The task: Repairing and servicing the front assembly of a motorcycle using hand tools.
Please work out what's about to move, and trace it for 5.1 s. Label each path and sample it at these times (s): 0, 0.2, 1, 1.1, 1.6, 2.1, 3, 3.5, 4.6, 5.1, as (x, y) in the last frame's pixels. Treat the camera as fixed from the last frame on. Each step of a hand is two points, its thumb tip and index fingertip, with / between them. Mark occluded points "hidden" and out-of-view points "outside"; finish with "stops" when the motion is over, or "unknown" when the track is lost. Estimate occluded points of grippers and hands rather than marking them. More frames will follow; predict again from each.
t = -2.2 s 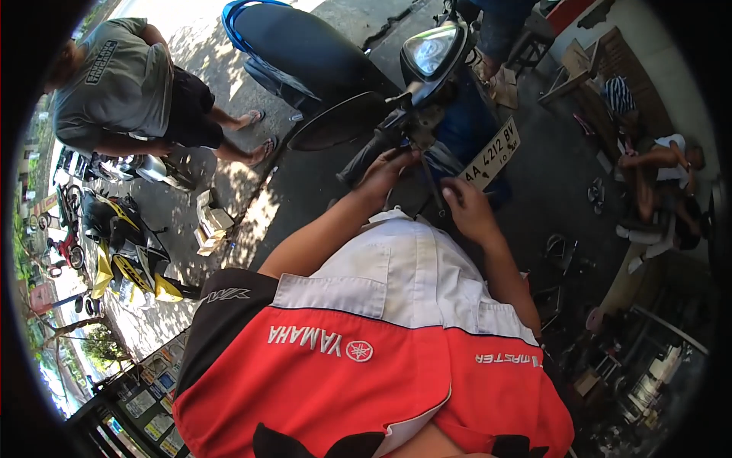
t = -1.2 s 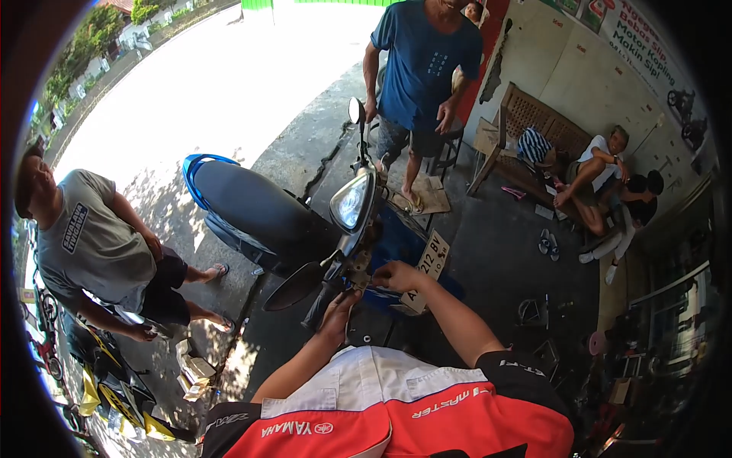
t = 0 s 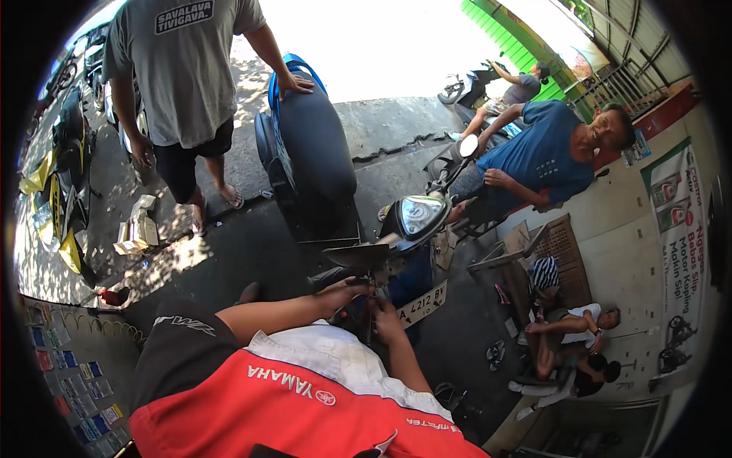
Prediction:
silver metal wrench: (371, 318) (389, 309) (385, 308) (398, 299) (371, 317) (351, 312) (396, 303) (377, 321) (369, 306) (370, 306)
right hand: (372, 300)/(368, 301) (384, 294)/(383, 298) (383, 294)/(381, 295) (388, 289)/(387, 288) (369, 299)/(364, 299) (359, 303)/(356, 302) (390, 294)/(389, 295) (374, 305)/(371, 306) (361, 298)/(360, 293) (365, 294)/(361, 292)

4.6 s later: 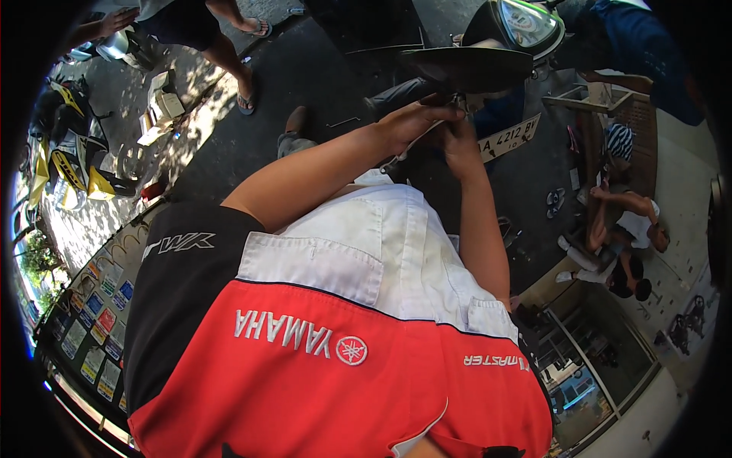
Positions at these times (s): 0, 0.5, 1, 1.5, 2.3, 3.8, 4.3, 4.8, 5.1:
silver metal wrench: (447, 133) (450, 133) (455, 162) (433, 162) (523, 103) (525, 104) (451, 163) (521, 113) (494, 141)
left hand: (463, 114)/(464, 112) (462, 113)/(463, 114) (457, 98)/(468, 105) (456, 102)/(453, 127) (451, 102)/(452, 107) (453, 99)/(464, 105) (464, 97)/(473, 104) (432, 102)/(440, 117) (433, 117)/(430, 140)
right hand: (438, 122)/(435, 114) (444, 116)/(437, 112) (478, 133)/(464, 133) (471, 124)/(454, 126) (504, 103)/(512, 99) (510, 104)/(516, 102) (476, 133)/(462, 140) (501, 111)/(509, 109) (493, 134)/(482, 138)

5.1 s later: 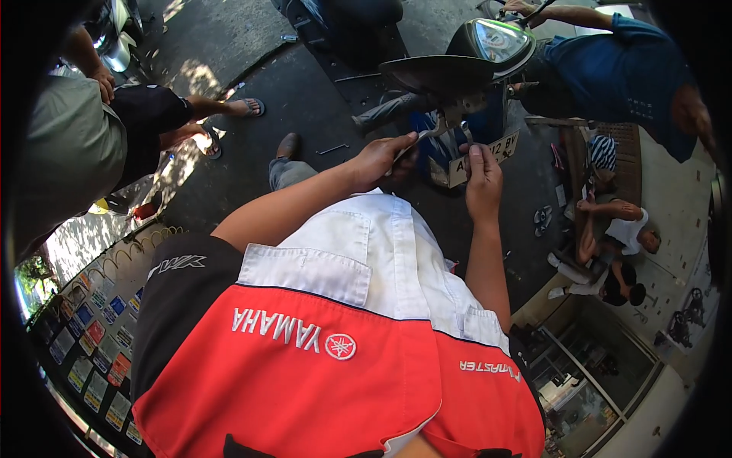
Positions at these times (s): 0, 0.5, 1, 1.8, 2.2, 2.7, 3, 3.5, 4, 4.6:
silver metal wrench: (472, 155) (451, 183) (468, 174) (499, 130) (482, 146) (434, 188) (455, 182) (501, 117) (490, 133) (491, 136)
left hand: (414, 135)/(411, 157) (432, 126)/(439, 128) (420, 154)/(417, 121) (409, 149)/(458, 126) stops
right hand: (471, 148)/(461, 153) (459, 146)/(450, 153) (466, 145)/(458, 152) (469, 128)/(471, 125) (463, 129)/(460, 131) (450, 146)/(442, 153) (456, 143)/(449, 147) (476, 118)/(479, 115) (466, 129)/(464, 133) (467, 132)/(468, 132)

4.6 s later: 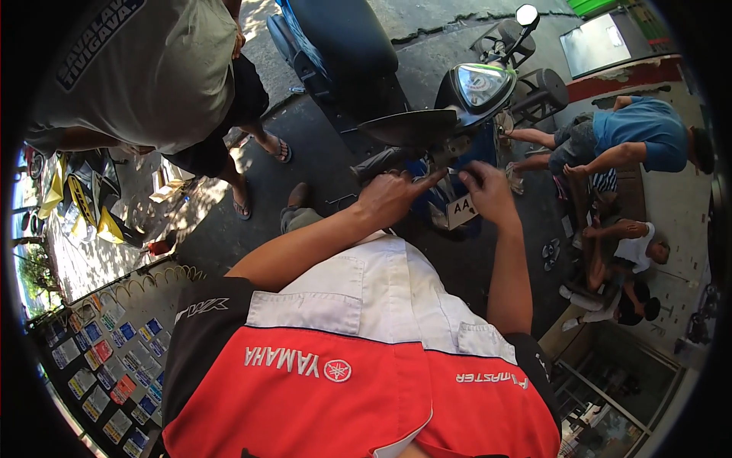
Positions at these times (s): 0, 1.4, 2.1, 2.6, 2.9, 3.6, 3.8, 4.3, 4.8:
silver metal wrench: (480, 175) (435, 222) (453, 186) (444, 178) (453, 189) (456, 190) (473, 175) (442, 216) (453, 211)
left hand: (408, 197)/(447, 169) (402, 196)/(438, 159) (398, 176)/(396, 196) (399, 173)/(390, 192) (401, 169)/(394, 188) (418, 174)/(419, 184) (418, 175)/(419, 183) (423, 173)/(420, 189) (419, 179)/(428, 177)
right hand: (459, 174)/(460, 174) (443, 184)/(434, 185) (435, 170)/(446, 174) (433, 167)/(440, 169) (448, 171)/(446, 173) (442, 170)/(438, 181) (451, 166)/(456, 165) (443, 165)/(438, 180) (446, 168)/(442, 181)

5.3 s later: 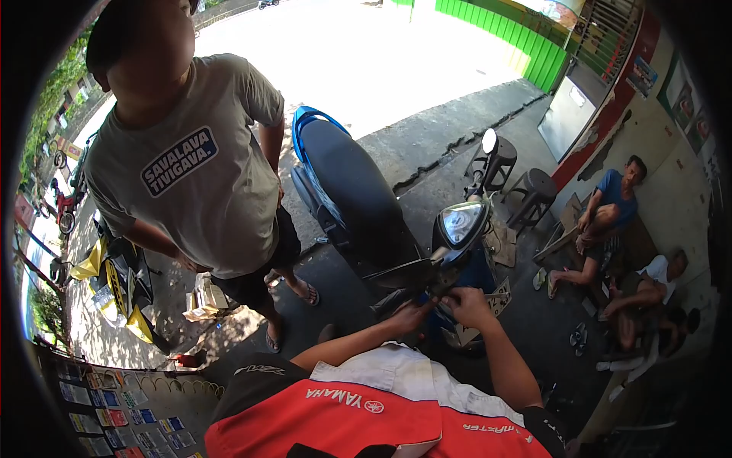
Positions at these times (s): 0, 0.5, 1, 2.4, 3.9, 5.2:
silver metal wrench: (456, 316) (451, 337) (452, 320) (450, 335) (457, 311) (469, 303)
left hand: (432, 308)/(438, 299) (429, 309)/(438, 300) (433, 298)/(429, 316) (428, 298)/(428, 309) (419, 305)/(414, 322) (422, 304)/(415, 319)
right hand: (442, 300)/(447, 295) (443, 298)/(436, 303) (442, 296)/(438, 305) (440, 297)/(436, 306) (444, 300)/(453, 304) (448, 291)/(451, 294)

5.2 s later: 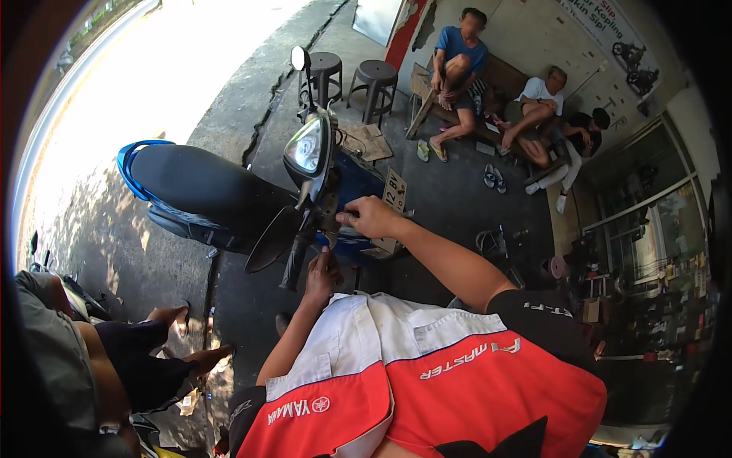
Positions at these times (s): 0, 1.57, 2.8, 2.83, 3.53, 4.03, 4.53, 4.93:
silver metal wrench: (366, 215) (364, 213) (370, 263) (373, 264) (372, 263) (360, 207) (349, 228) (349, 230)
right hand: (338, 218)/(344, 219) (338, 220)/(345, 219) (339, 224)/(342, 237) (339, 223)/(341, 237) (338, 221)/(343, 236) (338, 212)/(347, 214) (335, 228)/(345, 228) (333, 230)/(345, 229)

